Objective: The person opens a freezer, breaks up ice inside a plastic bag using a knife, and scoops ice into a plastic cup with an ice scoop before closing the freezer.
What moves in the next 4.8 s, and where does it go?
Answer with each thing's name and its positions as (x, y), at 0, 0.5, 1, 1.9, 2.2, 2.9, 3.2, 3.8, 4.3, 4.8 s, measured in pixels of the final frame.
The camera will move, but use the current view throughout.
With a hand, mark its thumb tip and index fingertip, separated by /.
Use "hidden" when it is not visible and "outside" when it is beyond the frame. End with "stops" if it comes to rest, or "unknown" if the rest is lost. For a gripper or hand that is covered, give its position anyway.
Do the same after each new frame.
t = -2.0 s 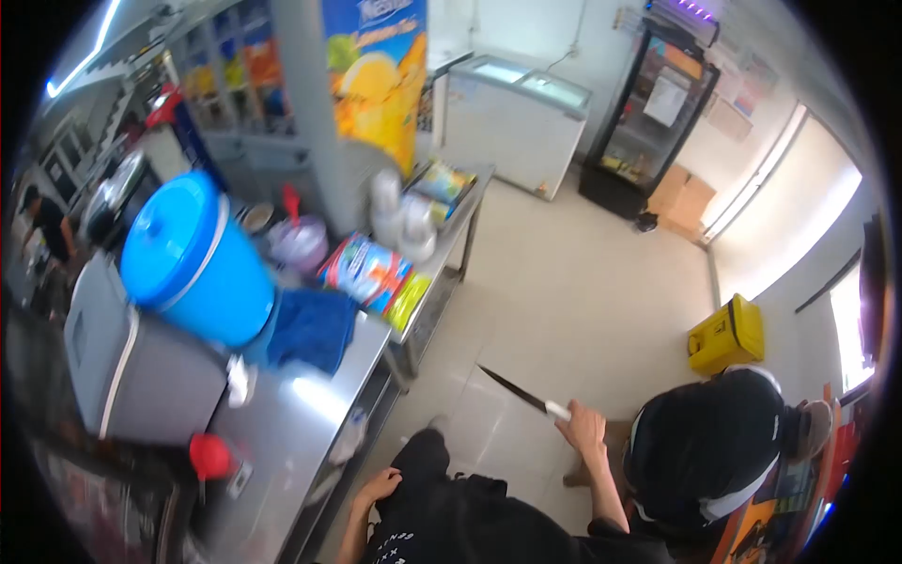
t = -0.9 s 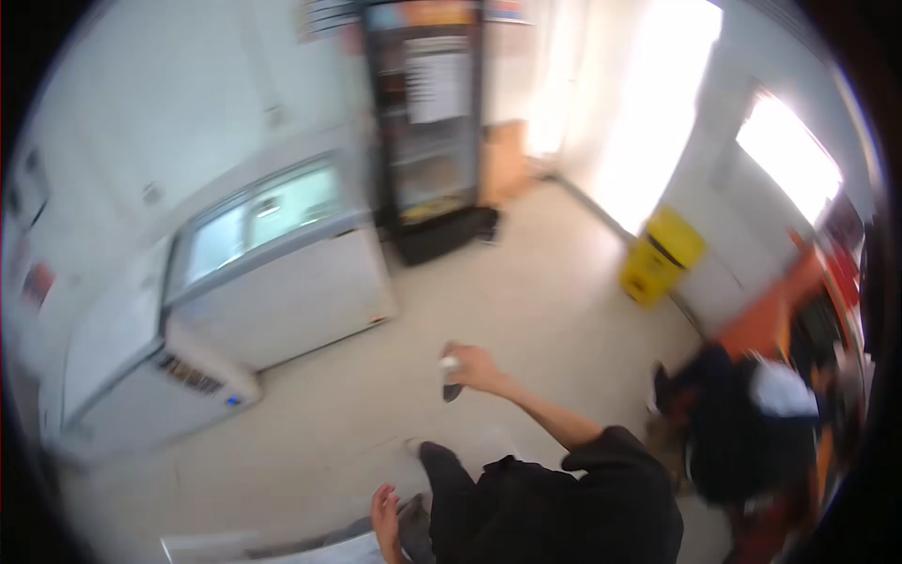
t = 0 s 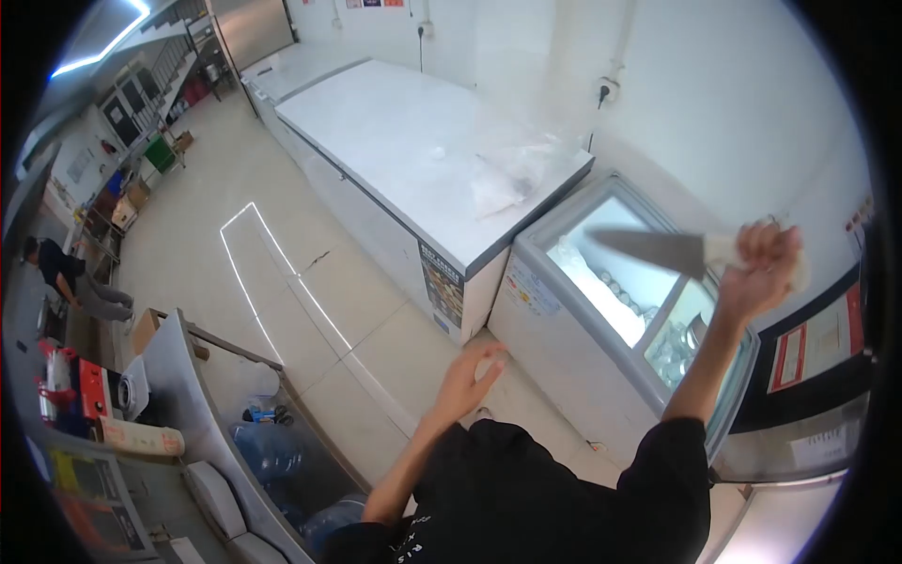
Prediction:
white-handled knife: (693, 252) (548, 42) (537, 40) (537, 67) (536, 68) (518, 65) (525, 59) (536, 68) (538, 56) (529, 59)
clear plastic bag of ice: (516, 172) (516, 172) (537, 128) (534, 121) (532, 119) (525, 112) (524, 108) (530, 103) (521, 92) (517, 89)
left hand: (501, 366)/(503, 348) (501, 123)/(510, 109) (489, 101)/(494, 96) (512, 100)/(514, 94) (509, 101)/(511, 95) (505, 101)/(507, 94) (504, 100)/(507, 93) (514, 104)/(511, 99) (506, 98)/(504, 90) (506, 100)/(506, 93)
right hand: (793, 233)/(774, 260) (586, 7)/(585, 23) (546, 13)/(549, 24) (543, 31)/(544, 39) (538, 35)/(539, 44) (512, 39)/(515, 48) (522, 31)/(525, 40) (535, 39)/(535, 47) (545, 26)/(545, 32) (528, 31)/(531, 38)

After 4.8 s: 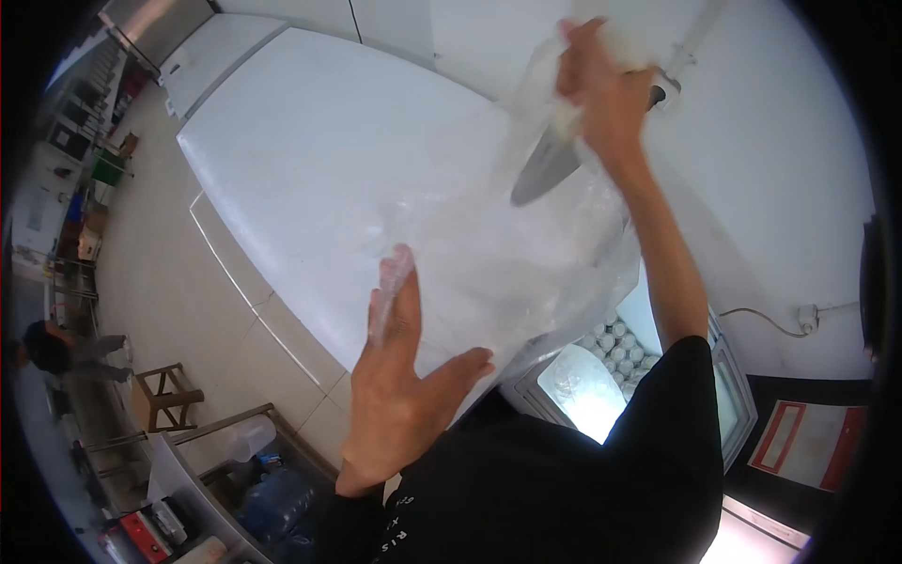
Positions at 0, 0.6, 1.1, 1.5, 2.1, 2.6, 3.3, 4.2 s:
white-handled knife: (561, 144) (605, 155) (574, 162) (535, 137) (530, 159) (517, 141) (514, 136) (560, 157)
clear plastic bag of ice: (514, 261) (516, 240) (539, 216) (508, 219) (495, 230) (476, 229) (488, 227) (513, 220)
left hand: (477, 371)/(477, 353) (489, 208)/(405, 75) (452, 59)/(438, 74) (444, 87)/(426, 99) (432, 84)/(409, 114) (425, 84)/(406, 102) (451, 79)/(428, 113) (541, 355)/(561, 286)
right hand: (563, 32)/(572, 61) (656, 35)/(677, 98) (568, 78)/(576, 108) (529, 42)/(539, 71) (500, 66)/(515, 96) (477, 109)/(491, 128) (474, 89)/(490, 111) (541, 68)/(550, 98)

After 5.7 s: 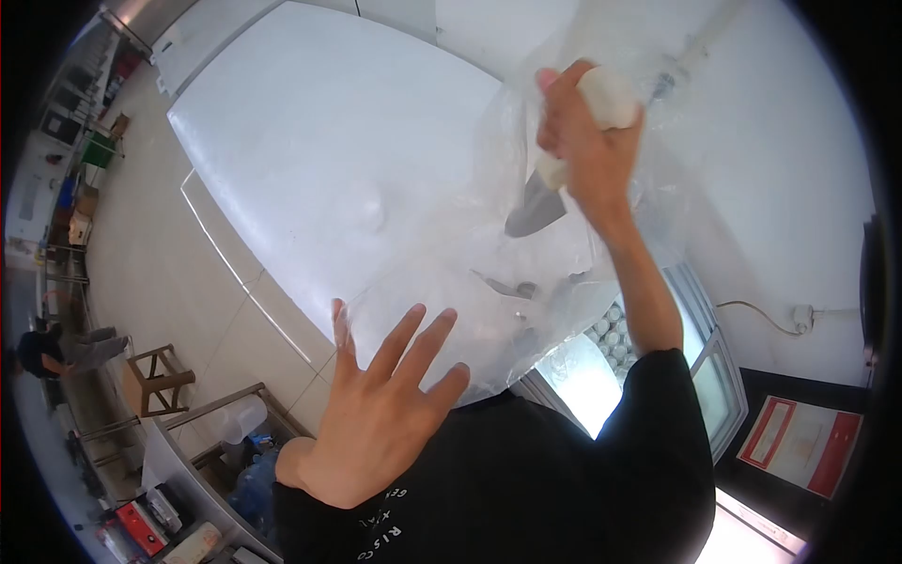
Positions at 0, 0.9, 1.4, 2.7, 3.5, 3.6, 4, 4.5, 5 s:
white-handled knife: (547, 180) (560, 176) (521, 199) (601, 186) (619, 192) (598, 198) (586, 186) (578, 185) (587, 181)
clear plastic bag of ice: (500, 261) (477, 256) (467, 266) (510, 249) (527, 251) (529, 253) (520, 254) (516, 253) (518, 272)
left hand: (435, 392)/(449, 377) (410, 377)/(416, 360) (409, 384)/(408, 372) (490, 407)/(479, 369) (503, 389)/(486, 375) (504, 388)/(491, 373) (483, 386)/(482, 377) (479, 390)/(482, 385) (479, 395)/(470, 385)
right hand: (550, 80)/(561, 117) (569, 72)/(571, 104) (527, 119)/(537, 147) (637, 110)/(632, 130) (663, 118)/(658, 118) (641, 113)/(641, 124) (631, 93)/(630, 117) (622, 101)/(621, 130) (614, 93)/(610, 119)

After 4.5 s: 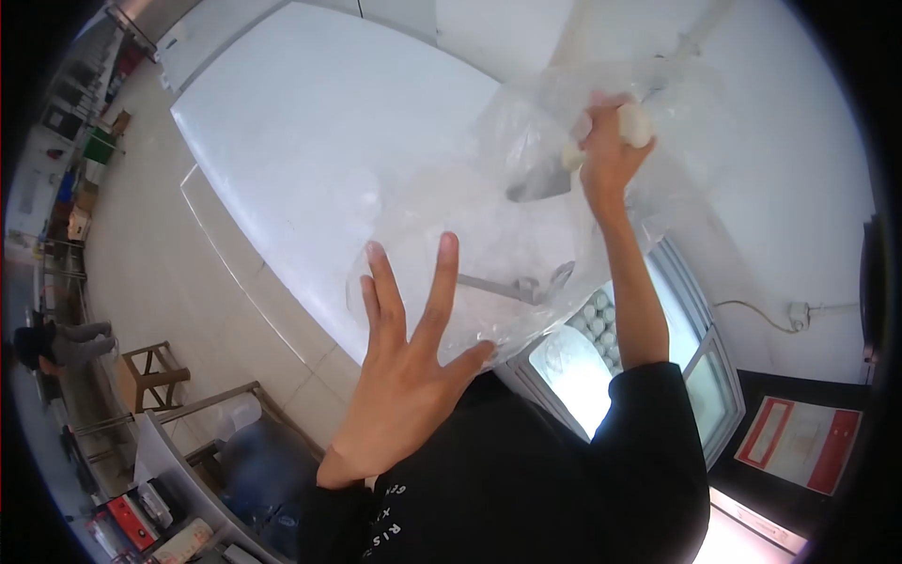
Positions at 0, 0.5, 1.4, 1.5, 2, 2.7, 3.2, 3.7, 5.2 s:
white-handled knife: (567, 164) (573, 154) (534, 186) (538, 182) (531, 200) (548, 246) (523, 252) (496, 242) outside
clear plastic bag of ice: (507, 226) (509, 243) (490, 250) (490, 252) (488, 269) (479, 299) (477, 299) (471, 269) hidden
left hand: (472, 363)/(475, 356) (471, 366)/(463, 355) (466, 380)/(463, 367) (467, 382)/(457, 373) (468, 390)/(459, 381) (445, 429)/(436, 418) (437, 422)/(422, 344) (435, 387)/(423, 361) outside
right hand: (606, 85)/(606, 112) (595, 72)/(592, 97) (551, 106)/(549, 124) (552, 106)/(550, 124) (545, 101)/(548, 122) (606, 148)/(603, 187) (565, 133)/(564, 133) (557, 145)/(551, 124) outside

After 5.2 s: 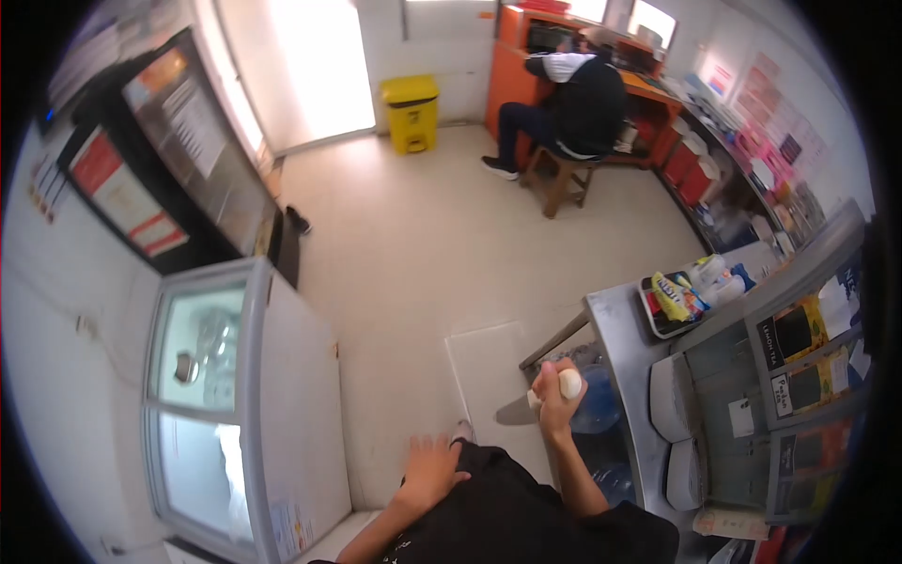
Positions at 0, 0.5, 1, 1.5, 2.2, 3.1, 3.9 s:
white-handled knife: (533, 403) (589, 242) (644, 185) (704, 193) (771, 212) (789, 244) hidden
left hand: (468, 475)/(454, 445) (567, 290)/(580, 300) (589, 196)/(582, 204) (646, 185)/(637, 190) (711, 181)/(707, 184) (716, 204)/(709, 206) (687, 215)/(681, 222)
right hand: (545, 363)/(547, 383) (586, 225)/(586, 235) (641, 177)/(645, 183) (714, 193)/(716, 200) (776, 220)/(773, 225) (784, 241)/(784, 247) (715, 198)/(714, 192)

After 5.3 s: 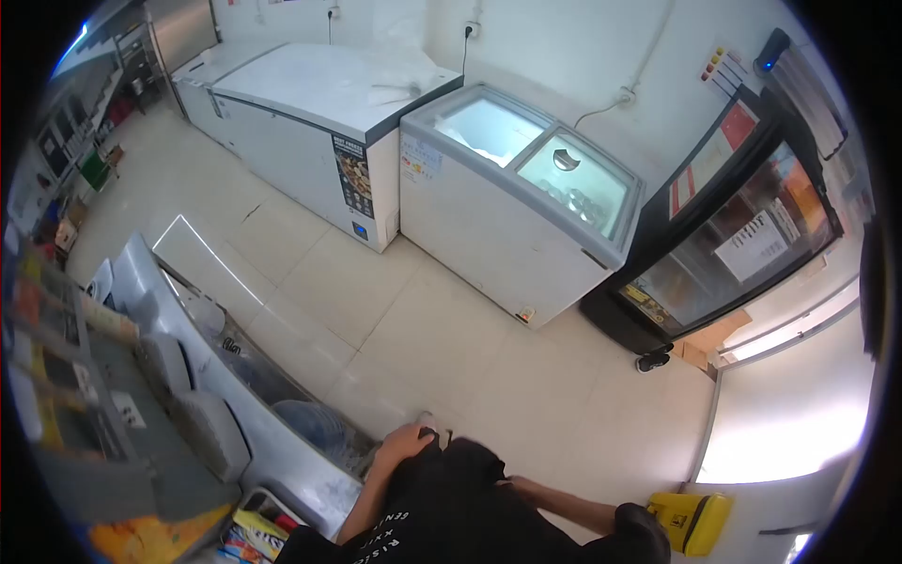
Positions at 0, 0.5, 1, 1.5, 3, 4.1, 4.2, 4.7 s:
clear plastic bag of ice: (395, 78) (395, 78) (395, 78) (395, 78) (396, 56) (396, 59) (393, 61) (392, 53)
metal ice scoop: (565, 161) (565, 161) (565, 161) (444, 37) hidden (383, 57) stops
left hand: (433, 440)/(423, 428) (467, 221)/(464, 226) (368, 76)/(364, 73) (370, 41)/(369, 35) (373, 6)/(372, 8) (367, 17)/(358, 15) (363, 18)/(357, 16) outside
right hand: (492, 484)/(489, 489) (562, 174)/(551, 186) (565, 166)/(568, 175) (454, 35)/(460, 32) (382, 50)/(379, 51) stops

